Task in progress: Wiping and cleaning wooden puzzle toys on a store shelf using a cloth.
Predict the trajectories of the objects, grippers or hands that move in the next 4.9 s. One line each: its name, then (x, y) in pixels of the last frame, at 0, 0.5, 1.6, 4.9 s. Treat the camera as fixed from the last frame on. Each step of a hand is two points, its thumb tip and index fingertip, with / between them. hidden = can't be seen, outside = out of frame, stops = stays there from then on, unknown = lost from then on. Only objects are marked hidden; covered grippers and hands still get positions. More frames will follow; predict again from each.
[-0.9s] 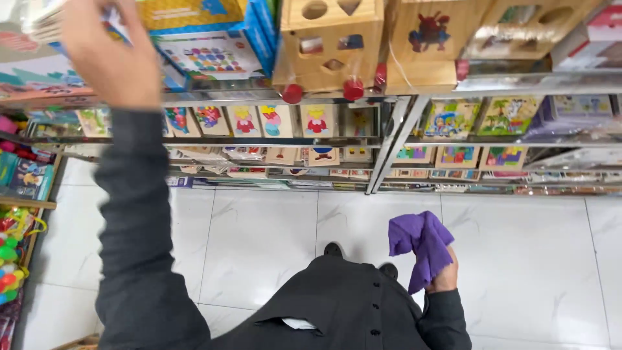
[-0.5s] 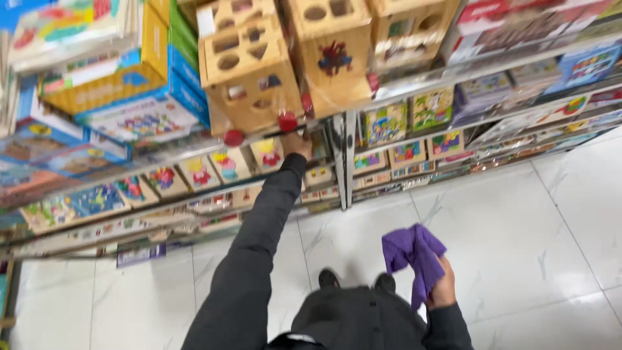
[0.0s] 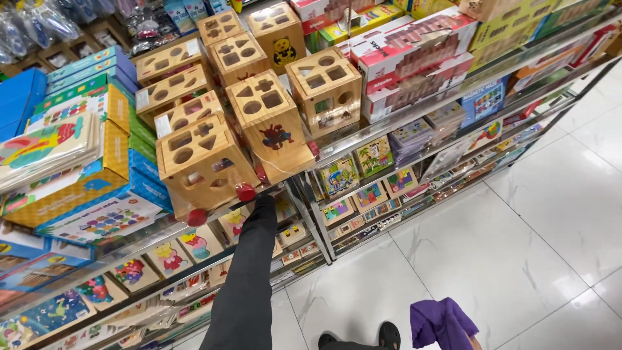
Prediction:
purple cloth: (442, 324) (423, 303) (278, 279) hidden
wooden picture puzzle board: hidden (282, 199) (309, 315) hidden
left hand: (279, 153)/(270, 155) (276, 187)/(268, 194) (302, 312)/(289, 296) (292, 141)/(287, 139)
right hand: (441, 301)/(434, 296) (439, 299)/(430, 291) (281, 284)/(274, 263) unknown

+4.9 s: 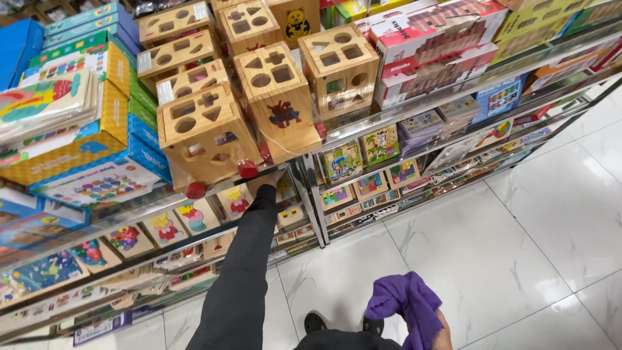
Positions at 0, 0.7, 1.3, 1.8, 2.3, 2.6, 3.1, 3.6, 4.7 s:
purple cloth: hidden (266, 267) (255, 234) (324, 255) (331, 278) (335, 284) (354, 251) (359, 275) hidden
wooden picture puzzle board: hidden (277, 240) (281, 278) (298, 271) (292, 259) (278, 257) outside hidden hidden
left hand: (286, 134)/(281, 132) (264, 273)/(271, 258) (274, 292)/(262, 272) (290, 291)/(292, 282) (284, 281)/(286, 284) (265, 287)/(261, 290) outside unknown

